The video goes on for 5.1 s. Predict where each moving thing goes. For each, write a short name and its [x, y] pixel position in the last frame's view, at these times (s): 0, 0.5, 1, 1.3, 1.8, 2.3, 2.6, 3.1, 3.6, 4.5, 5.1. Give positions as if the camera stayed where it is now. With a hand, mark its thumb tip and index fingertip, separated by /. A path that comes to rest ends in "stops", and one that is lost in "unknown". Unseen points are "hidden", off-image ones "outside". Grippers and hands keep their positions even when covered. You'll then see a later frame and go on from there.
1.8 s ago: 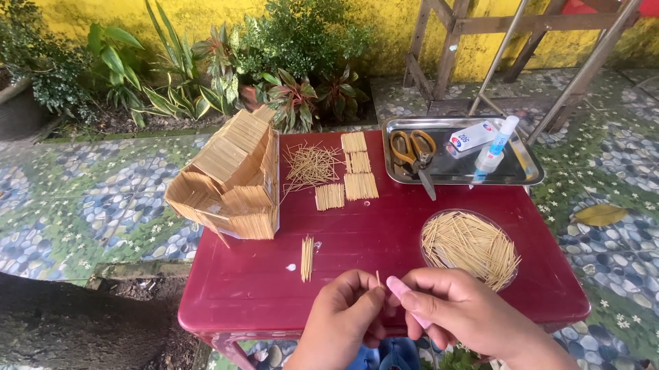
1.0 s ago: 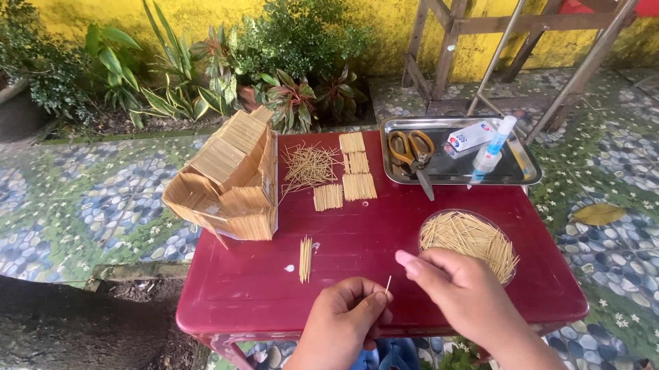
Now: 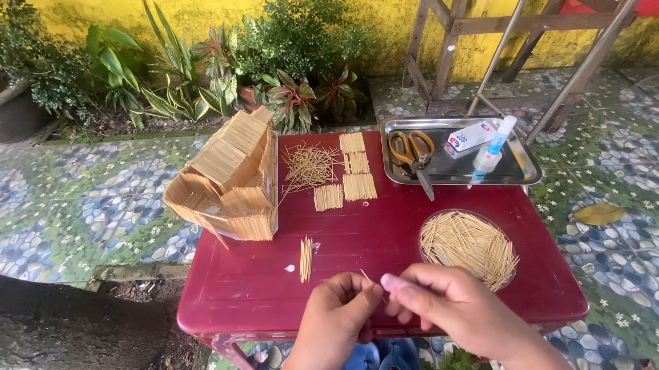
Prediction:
pink nail file: [408, 289] [418, 270] [408, 296] [410, 295] [426, 256] [432, 238] [485, 241] [479, 251] [450, 258] [403, 289] [403, 288]
wooden toothpick: [369, 280] [385, 290] [386, 286] [387, 285] [332, 237] hidden hidden hidden hidden hidden hidden
wooden toothpick: hidden hidden hidden hidden hidden hidden hidden hidden [414, 251] [379, 274] [378, 274]
left hand: [381, 287]/[374, 301] [391, 297]/[385, 314] [385, 300]/[385, 315] [387, 296]/[384, 315] [333, 245]/[338, 254] [316, 239]/[324, 228] [347, 279]/[356, 278] [364, 282]/[376, 280] [378, 285]/[385, 280] [381, 286]/[383, 290] [380, 284]/[382, 294]
right hand: [394, 288]/[387, 310] [401, 271]/[392, 282] [388, 301]/[407, 325] [390, 299]/[407, 323] [411, 255]/[442, 287] [426, 249]/[418, 240] [474, 248]/[492, 262] [472, 254]/[487, 276] [419, 262]/[449, 293] [385, 285]/[389, 302] [386, 288]/[394, 304]

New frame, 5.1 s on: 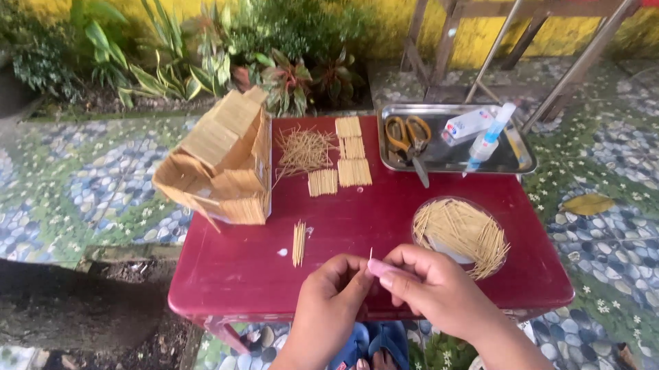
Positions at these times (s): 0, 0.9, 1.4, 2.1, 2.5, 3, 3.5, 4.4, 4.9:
pink nail file: [394, 272] [408, 245] [396, 266] [412, 244] [393, 274] [400, 255] [411, 248] [430, 241] [406, 278]
wooden toothpick: [371, 258] [376, 265] [375, 271] [380, 271] [352, 263] [379, 273] [378, 269] [375, 278] [377, 277]
left hand: [372, 268]/[374, 278] [373, 278]/[374, 286] [371, 277]/[376, 287] [370, 280]/[372, 291] [363, 269]/[358, 282] [383, 288]/[377, 291] [377, 283]/[378, 293] [376, 279]/[385, 292] [377, 281]/[386, 293]
right hand: [378, 272]/[385, 288] [401, 248]/[409, 273] [384, 268]/[395, 289] [403, 247]/[392, 247] [381, 280]/[390, 296] [389, 257]/[374, 253] [403, 253]/[407, 272] [418, 256]/[406, 262] [380, 311]/[370, 256]

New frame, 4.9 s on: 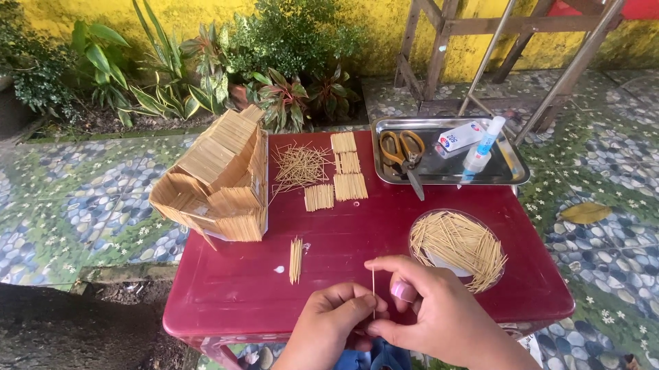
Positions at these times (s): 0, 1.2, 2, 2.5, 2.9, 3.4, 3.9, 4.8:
pink nail file: [403, 292] [397, 293] [469, 247] [469, 254] [468, 254] [470, 254] [404, 279] [400, 296]
wooden toothpick: [374, 292] [362, 275] hidden hidden hidden hidden hidden hidden
wooden toothpick: hidden hidden hidden hidden hidden hidden [364, 271] [371, 286]
left hand: [375, 296]/[384, 308] [364, 290]/[369, 299] [289, 265]/[291, 265] [336, 285]/[340, 276] [363, 301]/[366, 297] [364, 302]/[368, 300] [373, 288]/[375, 284] [375, 293]/[376, 303]
right hand: [378, 326]/[366, 270] [368, 334]/[372, 245] [458, 254]/[461, 241] [463, 251]/[480, 274] [461, 255]/[478, 276] [466, 257]/[476, 275] [379, 291]/[384, 302] [369, 334]/[367, 267]

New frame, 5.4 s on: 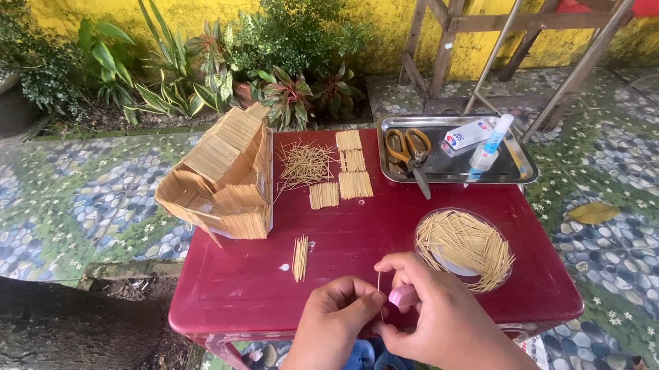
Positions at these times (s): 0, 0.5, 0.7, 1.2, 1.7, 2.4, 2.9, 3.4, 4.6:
pink nail file: [403, 297] [399, 291] [398, 292] [399, 274] [411, 263] [394, 281] [396, 287] [399, 272] [439, 244]
left hand: [379, 294]/[380, 306] [380, 290]/[379, 296] [384, 300]/[379, 306] [376, 296]/[375, 308] [375, 295]/[378, 306] [368, 290]/[367, 302] [381, 303]/[378, 306] [382, 301]/[377, 306] [305, 264]/[303, 272]
right hand: [385, 328]/[378, 273] [381, 291]/[385, 309] [381, 289]/[393, 313] [382, 273]/[389, 299] [398, 264]/[392, 278] [382, 285]/[369, 292] [383, 291]/[388, 307] [382, 272]/[378, 288] [423, 240]/[423, 262]

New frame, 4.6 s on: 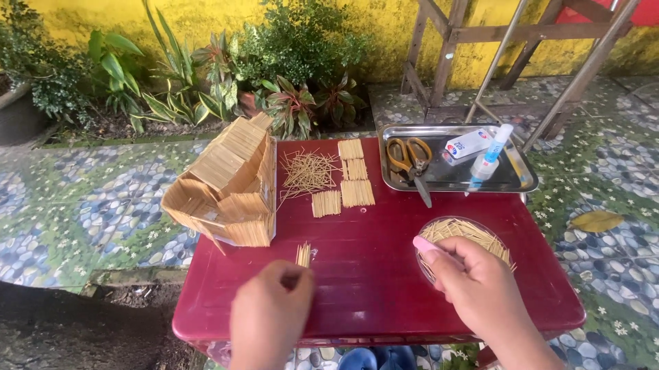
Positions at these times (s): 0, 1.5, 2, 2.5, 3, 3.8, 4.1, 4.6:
pink nail file: [439, 254] [480, 251] [418, 277] [416, 281] [407, 277] [396, 296] [406, 282] [399, 299]
wooden toothpick: hidden hidden [387, 270] [392, 285] [379, 285] [377, 282] [374, 285] [380, 286]
left hand: [307, 273]/[305, 281] [368, 303]/[374, 298] [382, 300]/[383, 294] [382, 302]/[381, 304] [381, 305]/[385, 287] [377, 300]/[380, 307] [375, 299]/[377, 303] [380, 303]/[377, 315]
right hand: [423, 250]/[423, 272] [460, 252]/[457, 267] [391, 281]/[388, 289] [389, 285]/[387, 292] [388, 286]/[384, 292] [377, 290]/[384, 311] [393, 279]/[396, 300] [381, 296]/[389, 315]

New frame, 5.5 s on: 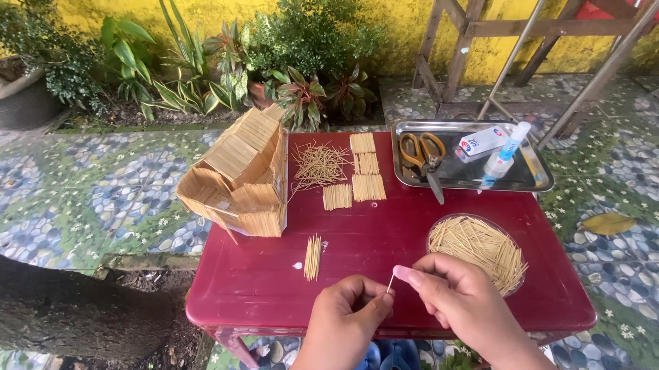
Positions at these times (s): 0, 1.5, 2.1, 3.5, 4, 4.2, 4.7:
pink nail file: [417, 277] [417, 279] [417, 280] [413, 290] [409, 289] [429, 265] [409, 289]
wooden toothpick: [390, 284] [389, 285] [389, 287] [394, 280] [393, 278] [394, 286] [362, 287]
left hand: [389, 296]/[391, 304] [388, 296]/[390, 305] [389, 296]/[391, 305] [388, 297]/[389, 309] [386, 296]/[387, 311] [387, 296]/[392, 308] [381, 287]/[380, 294]
right hand: [405, 275]/[409, 295] [403, 275]/[409, 297] [402, 276]/[405, 294] [394, 288]/[397, 306] [389, 286]/[397, 306] [414, 263]/[410, 277] [395, 286]/[393, 305]

